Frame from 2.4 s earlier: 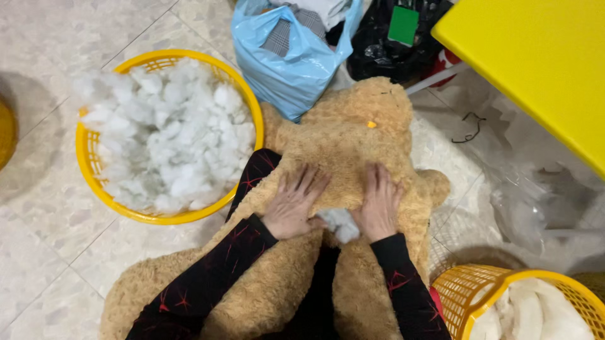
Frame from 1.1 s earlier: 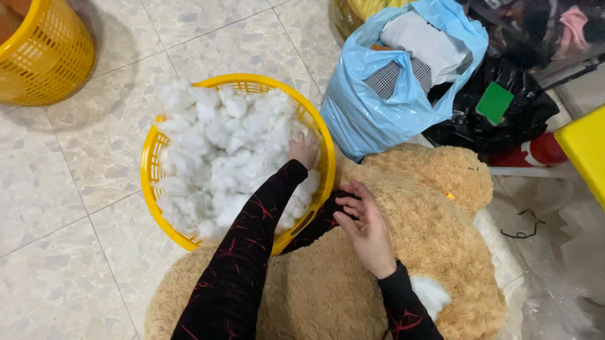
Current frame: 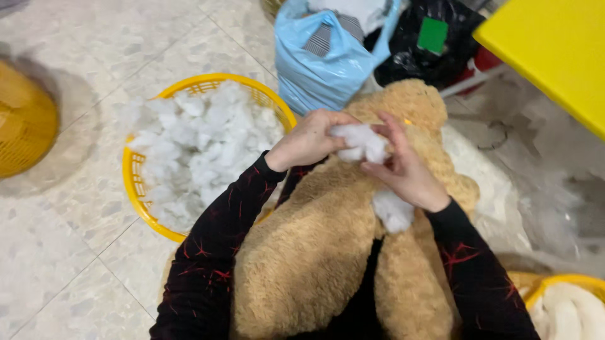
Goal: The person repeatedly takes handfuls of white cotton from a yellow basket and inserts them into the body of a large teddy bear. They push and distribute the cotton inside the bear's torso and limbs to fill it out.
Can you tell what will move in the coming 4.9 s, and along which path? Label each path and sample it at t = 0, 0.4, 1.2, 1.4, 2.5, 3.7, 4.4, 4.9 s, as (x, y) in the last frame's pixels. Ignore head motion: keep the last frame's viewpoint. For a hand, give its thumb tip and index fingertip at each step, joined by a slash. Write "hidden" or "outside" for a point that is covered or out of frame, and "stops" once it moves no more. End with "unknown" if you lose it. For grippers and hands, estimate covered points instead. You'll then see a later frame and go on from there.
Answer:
large tan teddy bear: (373, 184) (392, 193) (394, 188) (398, 186) (381, 196) (377, 180) (377, 180) (391, 188)
handful of white cotton: (361, 143) (419, 220) (406, 214) hidden hidden hidden hidden hidden
handful of white cotton: hidden hidden hidden hidden hidden (226, 129) (378, 188) (414, 222)
left hand: (350, 144)/(359, 129) (408, 219)/(417, 202) (403, 248)/(420, 222) (420, 218)/(422, 207) (310, 150)/(319, 121) (222, 130)/(227, 128) (335, 165)/(344, 161) (378, 256)/(386, 231)
right hand: (370, 170)/(382, 116) (432, 231)/(462, 206) (444, 235)/(474, 212) (430, 218)/(474, 181) (379, 229)/(374, 195) (241, 144)/(250, 113) (413, 194)/(412, 179) (434, 232)/(454, 223)

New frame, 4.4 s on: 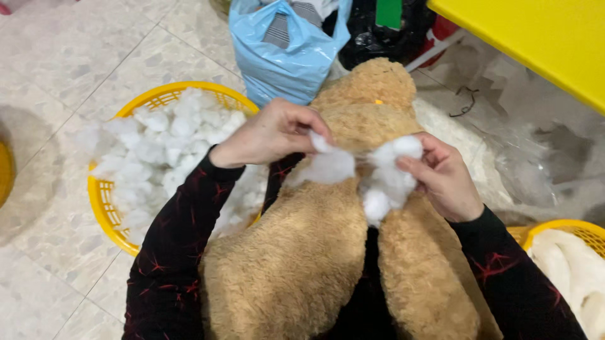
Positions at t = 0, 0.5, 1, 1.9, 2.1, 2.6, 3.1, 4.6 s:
large tan teddy bear: (364, 165) (379, 164) (378, 160) (369, 155) (367, 158) (362, 157) (361, 156) (356, 148)
handful of white cotton: (364, 162) (406, 192) (389, 189) hidden hidden hidden hidden hidden
left hand: (317, 147)/(325, 141) (377, 232)/(380, 207) (359, 217)/(352, 216) (283, 199)/(283, 195) (273, 192)/(274, 191) (328, 234)/(340, 219) (368, 208)/(372, 190) (196, 152)/(180, 138)
right hand: (400, 163)/(396, 149) (426, 198)/(444, 186) (404, 216)/(396, 197) (443, 307)/(431, 282) (531, 290)/(522, 266) (514, 216)/(509, 188) (389, 216)/(384, 188) (234, 191)/(238, 173)

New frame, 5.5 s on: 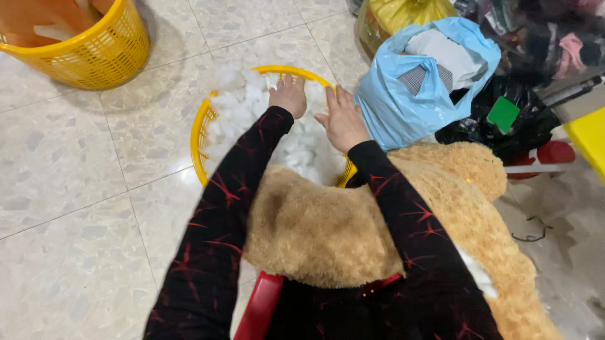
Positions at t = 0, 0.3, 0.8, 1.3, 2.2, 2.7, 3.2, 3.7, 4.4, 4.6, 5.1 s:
large tan teddy bear: (435, 217) (435, 217) (435, 217) (435, 217) (435, 217) (417, 224) (424, 218) (424, 218) (424, 218) (424, 218) (432, 227)
handful of white cotton: hidden hidden hidden (315, 118) (480, 274) (445, 268) hidden hidden hidden hidden hidden
handful of white cotton: hidden hidden hidden hidden hidden hidden hidden (285, 116) (371, 132) (437, 184) (488, 300)
left hand: (297, 95)/(298, 77) (292, 119)/(292, 98) (300, 126)/(303, 122) (268, 133)/(270, 120) (431, 244)/(434, 239) (401, 274)/(428, 274) (290, 104)/(291, 103) (277, 112)/(278, 104) (368, 136)/(372, 121) (412, 183)/(419, 181) (451, 300)/(496, 294)
right hand: (316, 118)/(328, 90) (304, 134)/(312, 105) (308, 142)/(319, 113) (309, 123)/(309, 121) (484, 283)/(496, 269) (426, 297)/(429, 273) (323, 128)/(330, 121) (312, 134)/(320, 116) (380, 129)/(377, 122) (462, 187)/(456, 178) (492, 316)/(500, 309)

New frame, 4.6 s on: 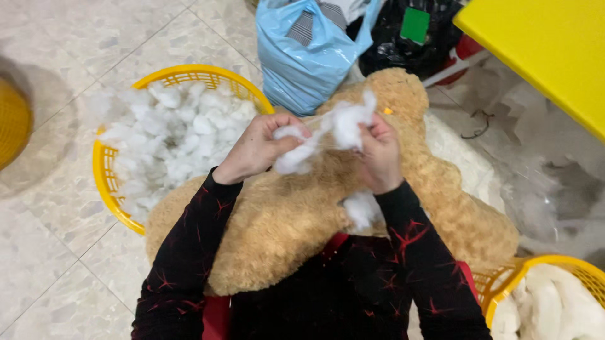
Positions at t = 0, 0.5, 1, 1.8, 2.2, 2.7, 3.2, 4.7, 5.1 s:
large tan teddy bear: (359, 170) (374, 167) (369, 164) (374, 170) stops
handful of white cotton: (331, 132) (417, 218) (391, 210) hidden hidden hidden hidden hidden hidden
handful of white cotton: hidden hidden hidden hidden hidden (216, 137) (240, 111) (392, 211) hidden
left hand: (300, 142)/(307, 137) (383, 232)/(414, 211) (363, 232)/(367, 214) (269, 137)/(261, 122) (231, 140)/(226, 140) (214, 140)/(209, 134) (232, 112)/(228, 103) (364, 245)/(371, 228) (363, 238)/(374, 223)
right hand: (359, 124)/(352, 118) (430, 228)/(433, 220) (382, 246)/(384, 229) (312, 175)/(312, 152) (254, 160)/(254, 150) (245, 141)/(246, 132) (268, 106)/(251, 107) (388, 251)/(392, 230) (383, 246)/(388, 231)

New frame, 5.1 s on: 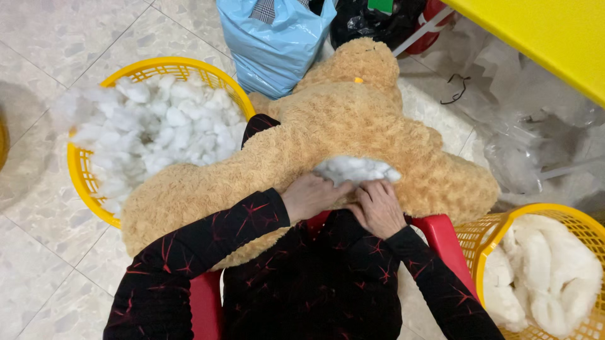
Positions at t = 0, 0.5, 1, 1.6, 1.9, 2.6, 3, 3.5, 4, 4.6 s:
handful of white cotton: hidden hidden hidden (183, 120) (192, 108) (238, 95) (365, 166) (351, 167) hidden hidden
left hand: (332, 199)/(342, 183) (234, 132)/(219, 96) (196, 126)/(182, 114) (176, 123)/(174, 122) (183, 112)/(186, 107) (234, 97)/(215, 69) (353, 174)/(349, 171) (339, 193)/(322, 181) (275, 135)/(288, 122) (201, 131)/(198, 122)
right hand: (353, 205)/(357, 190) (262, 132)/(251, 92) (208, 110)/(213, 91) (209, 120)/(211, 106) (198, 124)/(187, 102) (242, 84)/(241, 81) (381, 174)/(378, 168) (348, 203)/(350, 172) (362, 170)/(350, 153) (225, 121)/(223, 112)

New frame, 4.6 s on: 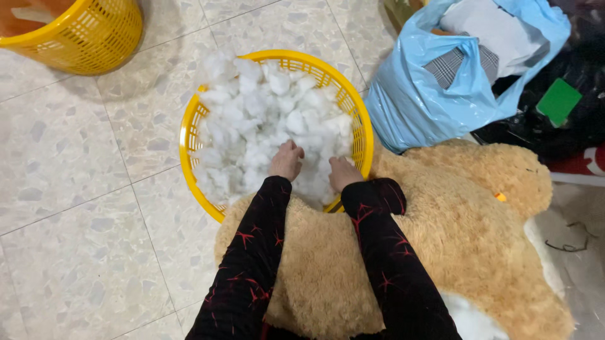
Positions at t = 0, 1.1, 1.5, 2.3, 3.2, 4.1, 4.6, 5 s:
large tan teddy bear: (444, 246) (444, 246) (444, 246) (454, 255) (443, 248) stops
handful of white cotton: hidden (310, 146) (453, 236) outside hidden hidden hidden hidden
left hand: (299, 165)/(301, 155) (292, 143)/(296, 137) (404, 202)/(415, 193) outside/(460, 335) (297, 95)/(300, 72) (294, 175)/(298, 167) (298, 176)/(297, 173) (315, 148)/(315, 146)
right hand: (330, 172)/(332, 161) (326, 151)/(328, 144) (483, 263)/(501, 229) outside (333, 187)/(341, 174) (320, 177)/(327, 160) (325, 171)/(338, 151) (342, 152)/(348, 135)

